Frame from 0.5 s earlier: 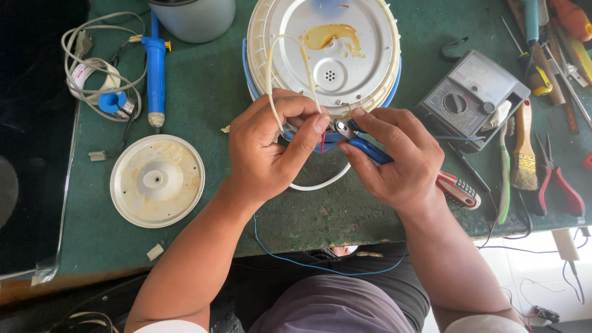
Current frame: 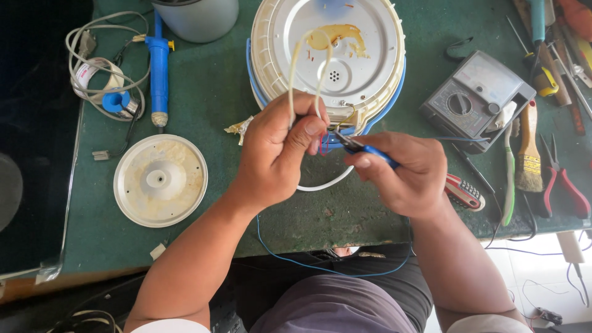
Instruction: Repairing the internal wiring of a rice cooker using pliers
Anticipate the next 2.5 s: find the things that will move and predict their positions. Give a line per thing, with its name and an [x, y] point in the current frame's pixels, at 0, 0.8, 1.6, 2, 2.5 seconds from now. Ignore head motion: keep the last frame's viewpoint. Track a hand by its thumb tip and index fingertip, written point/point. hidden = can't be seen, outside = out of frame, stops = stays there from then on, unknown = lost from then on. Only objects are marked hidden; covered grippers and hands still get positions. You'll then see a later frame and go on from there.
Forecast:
left hand: [316, 117]/[322, 131] [320, 121]/[321, 123] [325, 123]/[325, 126] [330, 124]/[328, 126] [324, 125]/[323, 127]
right hand: [357, 159]/[353, 145] [347, 152]/[359, 118] [347, 154]/[358, 121] [348, 150]/[359, 122] [347, 158]/[353, 131]

